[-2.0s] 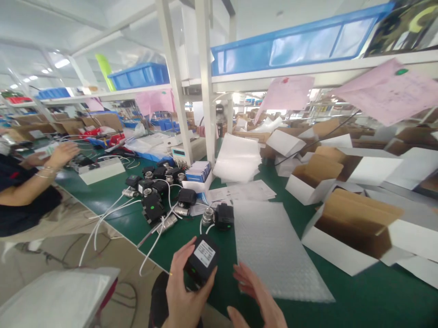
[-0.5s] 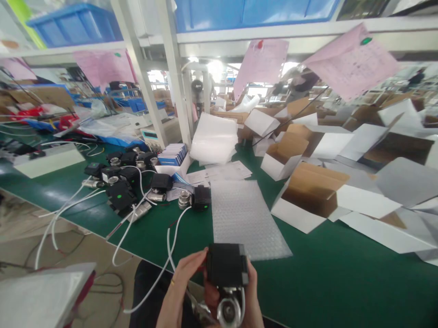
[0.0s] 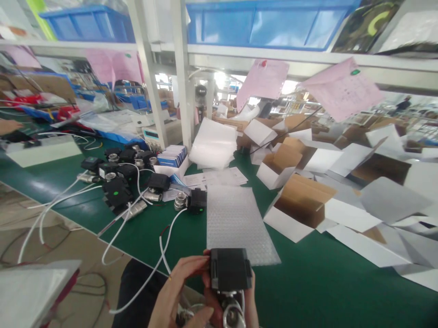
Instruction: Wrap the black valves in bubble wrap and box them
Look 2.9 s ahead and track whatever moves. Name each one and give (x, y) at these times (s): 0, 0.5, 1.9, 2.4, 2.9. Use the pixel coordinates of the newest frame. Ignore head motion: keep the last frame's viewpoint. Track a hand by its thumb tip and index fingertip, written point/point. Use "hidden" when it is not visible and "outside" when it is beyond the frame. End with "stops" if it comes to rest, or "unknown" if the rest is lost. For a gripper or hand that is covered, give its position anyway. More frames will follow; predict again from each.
black valve with white cable: (230, 279) (217, 276) (196, 288) (204, 290) (209, 283)
left hand: (206, 305)/(204, 265) (191, 286)/(195, 246) (191, 285)/(189, 249) (208, 280)/(199, 252) (202, 256)/(209, 266)
right hand: (241, 261)/(203, 270) (227, 265)/(222, 250) (230, 256)/(231, 282) (235, 270)/(231, 281) (231, 275)/(226, 287)

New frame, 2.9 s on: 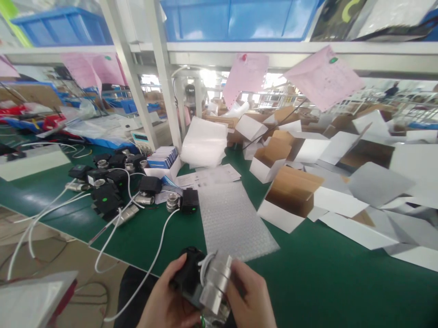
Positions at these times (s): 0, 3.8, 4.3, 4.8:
black valve with white cable: (201, 282) (225, 244) stops
clear bubble wrap bag: (233, 220) hidden (252, 269) (253, 263)
right hand: (224, 272)/(219, 284) (286, 244)/(279, 241) (248, 255)/(252, 274) (258, 295)/(244, 278)

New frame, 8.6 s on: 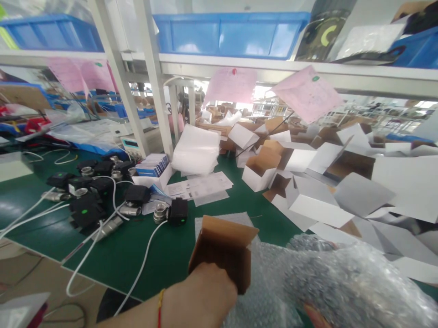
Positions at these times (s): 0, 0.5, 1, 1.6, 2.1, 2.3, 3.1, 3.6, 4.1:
black valve with white cable: hidden hidden (237, 275) (213, 266) (225, 259) (222, 257) (224, 262) (222, 263) hidden
clear bubble wrap bag: hidden hidden (239, 272) (213, 264) (224, 252) (221, 251) (223, 259) (222, 261) hidden
white cardboard box: (224, 253) (227, 248) (215, 252) (216, 251) (219, 247) (219, 247) (223, 256) (221, 253) (221, 266)
left hand: (225, 304)/(222, 309) (236, 292)/(230, 295) (215, 287)/(208, 237) (205, 292)/(197, 234) (223, 286)/(223, 260) (224, 291)/(219, 269) (198, 285)/(199, 257) (213, 283)/(216, 270) (186, 266)/(192, 274)

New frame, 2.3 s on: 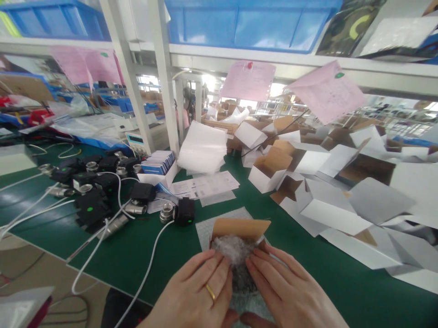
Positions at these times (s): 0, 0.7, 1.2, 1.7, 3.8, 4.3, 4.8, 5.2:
black valve with white cable: (180, 211) (180, 211) (180, 211) (180, 211) (180, 211) (180, 211) (185, 210) (182, 223)
clear bubble wrap bag: (236, 258) (237, 266) (235, 267) hidden hidden hidden hidden hidden
white cardboard box: (237, 257) (238, 264) (236, 263) (236, 277) hidden hidden hidden hidden
clear bubble wrap bag: (243, 303) (243, 303) (243, 303) (243, 303) (257, 267) (261, 269) (267, 257) (271, 247)
left hand: (242, 304)/(233, 277) (211, 293)/(212, 264) (227, 291)/(229, 277) (198, 273)/(206, 282) (219, 290)/(239, 270) (228, 298)/(237, 271) (193, 219)/(191, 195) (186, 236)/(191, 212)
right hand: (244, 308)/(246, 267) (264, 259)/(250, 237) (241, 262)/(234, 245) (248, 309)/(236, 282) unknown

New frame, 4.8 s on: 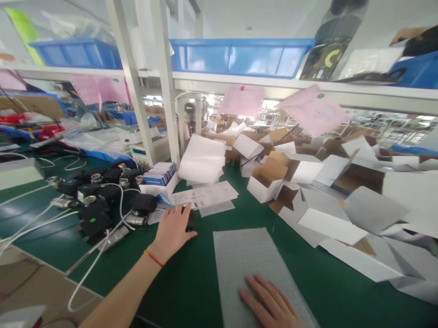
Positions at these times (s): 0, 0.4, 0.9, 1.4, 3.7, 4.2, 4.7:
black valve with white cable: (185, 220) (182, 234) (196, 269) (197, 281) outside (185, 318) (190, 300)
clear bubble wrap bag: (267, 269) (270, 258) stops
left hand: (192, 230)/(191, 205) (186, 247)/(191, 222) (209, 285)/(196, 250) (209, 307)/(200, 259) outside/(193, 300) (196, 299)/(189, 282) (199, 282)/(189, 269)

